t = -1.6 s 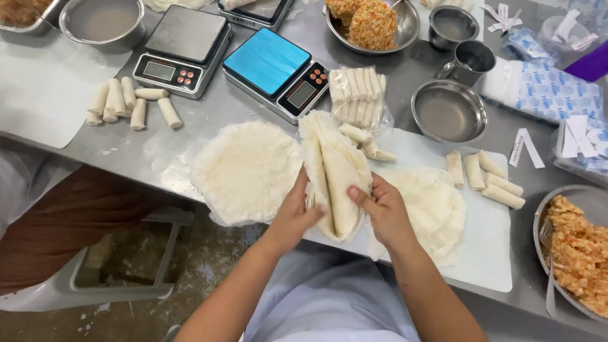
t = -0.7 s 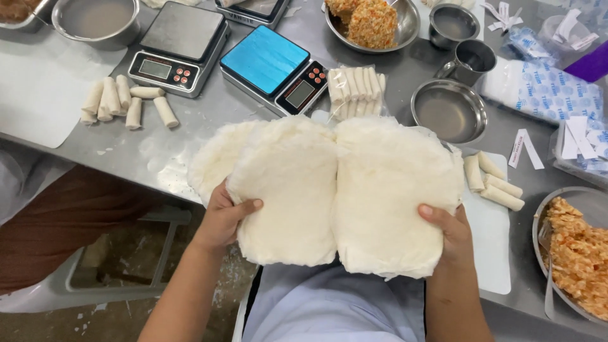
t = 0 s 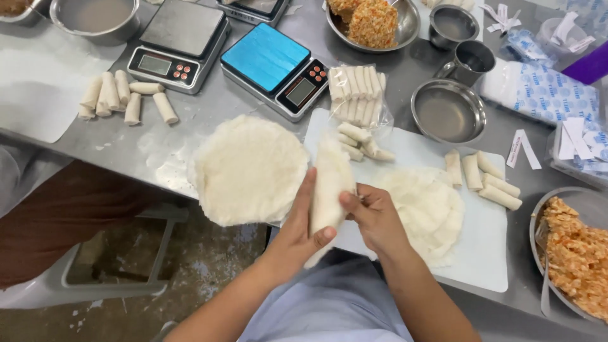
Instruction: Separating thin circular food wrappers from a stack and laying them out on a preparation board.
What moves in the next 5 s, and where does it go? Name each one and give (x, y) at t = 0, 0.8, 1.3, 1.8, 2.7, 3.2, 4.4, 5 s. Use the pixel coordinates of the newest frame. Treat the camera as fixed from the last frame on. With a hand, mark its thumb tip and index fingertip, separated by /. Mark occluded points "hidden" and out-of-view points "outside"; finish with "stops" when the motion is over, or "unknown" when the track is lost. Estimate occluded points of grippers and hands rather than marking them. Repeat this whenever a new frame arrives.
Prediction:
thin stack of round wrappers: (331, 195) (336, 204) (343, 204) (340, 209) (347, 214) (390, 204) (294, 186) (300, 189)
small batch of round wrappers: hidden hidden hidden hidden hidden (311, 199) (242, 168) (242, 168)
left hand: (339, 223)/(312, 164) (317, 206)/(317, 185) (317, 219)/(325, 187) (330, 205)/(333, 185) (325, 207)/(322, 183) (288, 190)/(282, 166) (279, 218)/(276, 199) (278, 217)/(277, 203)
right hand: (344, 194)/(338, 196) (344, 201)/(347, 174) (349, 189)/(357, 180) (341, 187)/(339, 185) (354, 181)/(363, 170) (418, 193)/(411, 177) (321, 196)/(325, 195) (295, 201)/(298, 201)

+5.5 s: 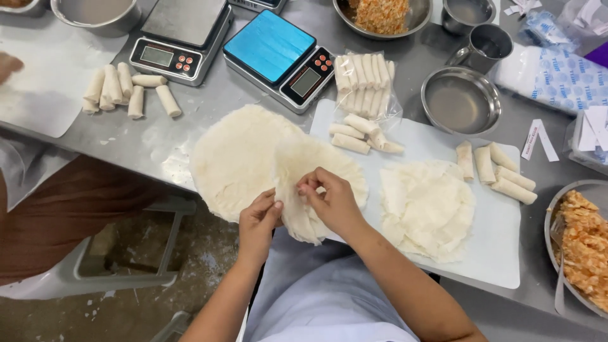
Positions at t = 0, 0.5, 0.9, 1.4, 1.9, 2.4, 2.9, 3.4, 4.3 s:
thin stack of round wrappers: (313, 185) (319, 188) (320, 199) (318, 214) (323, 219) (326, 216) (327, 215) (320, 212) (320, 201)
left hand: (282, 200)/(286, 194) (286, 207)/(292, 200) (285, 207)/(285, 183) (284, 207)/(286, 185) (287, 213)/(298, 182) (295, 194)/(310, 172) (298, 204)/(305, 175) (293, 198)/(303, 178) (297, 215)/(295, 173)
right hand: (299, 186)/(310, 193) (298, 190)/(305, 189) (314, 188)/(315, 173) (300, 204)/(298, 192) (307, 203)/(315, 193) (322, 189)/(318, 179) (311, 186)/(311, 179) (324, 169)/(321, 175) (337, 189)/(338, 176)

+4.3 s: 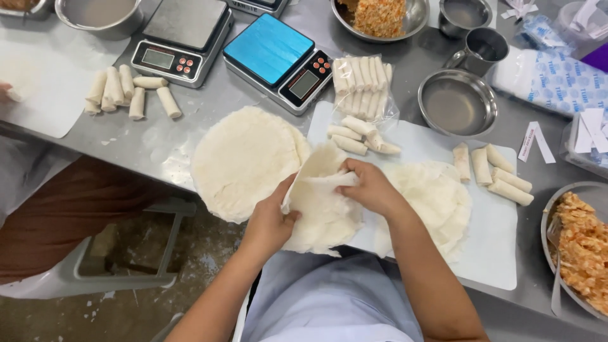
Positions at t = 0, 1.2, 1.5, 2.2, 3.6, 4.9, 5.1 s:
thin stack of round wrappers: (320, 203) (326, 201) (329, 232) (325, 219) (321, 197) (316, 198) (317, 211)
single translucent wrapper: (325, 192) (331, 189) (342, 210) (332, 203) (478, 196) (421, 209) (421, 209)
left hand: (297, 216)/(296, 175) (306, 191)/(312, 179) (317, 210)/(323, 190) (309, 203)/(316, 182) (288, 168)/(291, 158) (295, 248)/(299, 227) (296, 238)/(291, 226)
right hand: (338, 191)/(339, 178) (314, 180)/(315, 170) (321, 156)/(327, 156) (311, 185)/(317, 174) (518, 181)/(526, 183) (305, 214)/(313, 214) (318, 228)/(300, 221)

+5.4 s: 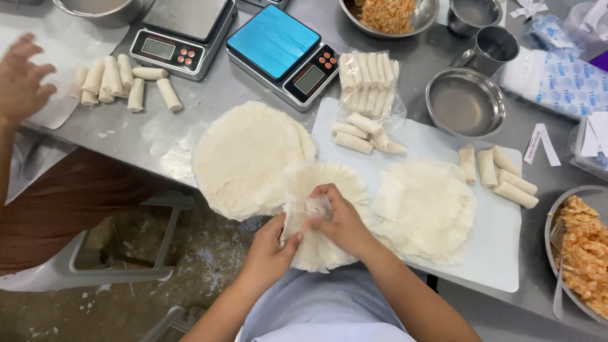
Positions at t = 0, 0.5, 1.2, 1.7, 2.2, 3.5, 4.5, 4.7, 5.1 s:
thin stack of round wrappers: (323, 217) (325, 222) (331, 228) (334, 237) (322, 199) (338, 210) (338, 201) stops
single translucent wrapper: (321, 209) (322, 216) (328, 216) (371, 219) (492, 200) (433, 204) stops
left hand: (299, 233)/(303, 226) (299, 242)/(299, 220) (310, 225)/(317, 210) (312, 230)/(319, 215) (295, 191)/(293, 172) (299, 222)/(291, 209) (300, 226)/(298, 211) stops
right hand: (307, 221)/(314, 198) (303, 211)/(310, 209) (323, 205)/(323, 199) (358, 187)/(374, 188) (529, 196)/(516, 162) (376, 153)/(379, 157) (307, 228)/(312, 218) (309, 228)/(310, 223) (309, 219)/(321, 227)

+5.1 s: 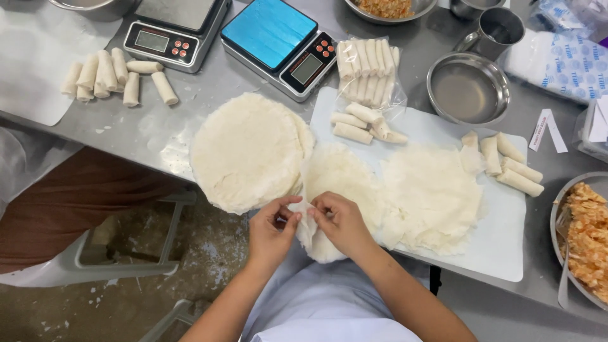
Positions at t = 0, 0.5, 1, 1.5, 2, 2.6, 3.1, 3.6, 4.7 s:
thin stack of round wrappers: (339, 196) (340, 203) (337, 212) (337, 220) (341, 222) (340, 223) (340, 222) (337, 228) (340, 227)
left hand: (300, 215)/(298, 201) (302, 222)/(309, 204) (296, 223)/(309, 203) (307, 218)/(308, 214) (315, 231)/(320, 222) (316, 226)/(307, 203) (312, 226)/(302, 201) (313, 225)/(312, 203) (323, 219)/(324, 191)
right hand: (309, 211)/(321, 219) (321, 212)/(322, 204) (348, 217)/(322, 204) (318, 215)/(330, 209) (326, 224)/(331, 213) (330, 214)/(323, 211) (333, 215)/(332, 208) (331, 211)/(331, 207) (331, 197)/(346, 184)

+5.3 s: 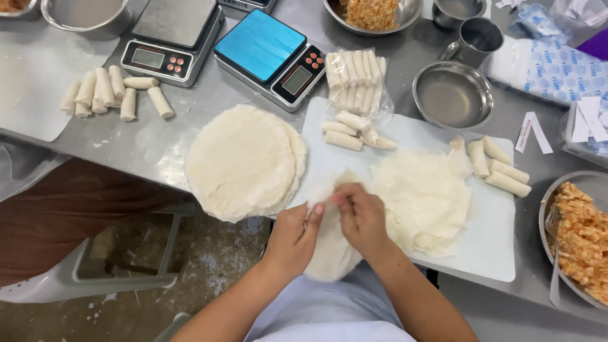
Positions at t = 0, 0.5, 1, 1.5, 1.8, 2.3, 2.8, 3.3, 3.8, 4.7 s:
thin stack of round wrappers: (333, 231) (335, 231) (323, 222) (322, 219) (323, 223) (330, 216) (339, 214) (349, 208) (320, 203) (355, 227)
left hand: (319, 206)/(306, 231) (315, 208)/(298, 234) (297, 200)/(303, 223) (295, 189)/(304, 199) (308, 200)/(316, 206) (303, 194)/(315, 185) (302, 209)/(314, 199) (310, 219)/(318, 206) (279, 184)/(269, 159) (352, 184)/(337, 183)
right hand: (342, 197)/(336, 198) (354, 188)/(357, 199) (327, 239)/(344, 219) (329, 216)/(337, 223) (314, 212)/(329, 205) (347, 183)/(352, 194) (358, 161)/(366, 173) (382, 149)/(390, 158) (337, 191)/(336, 180) (379, 219)/(375, 214)

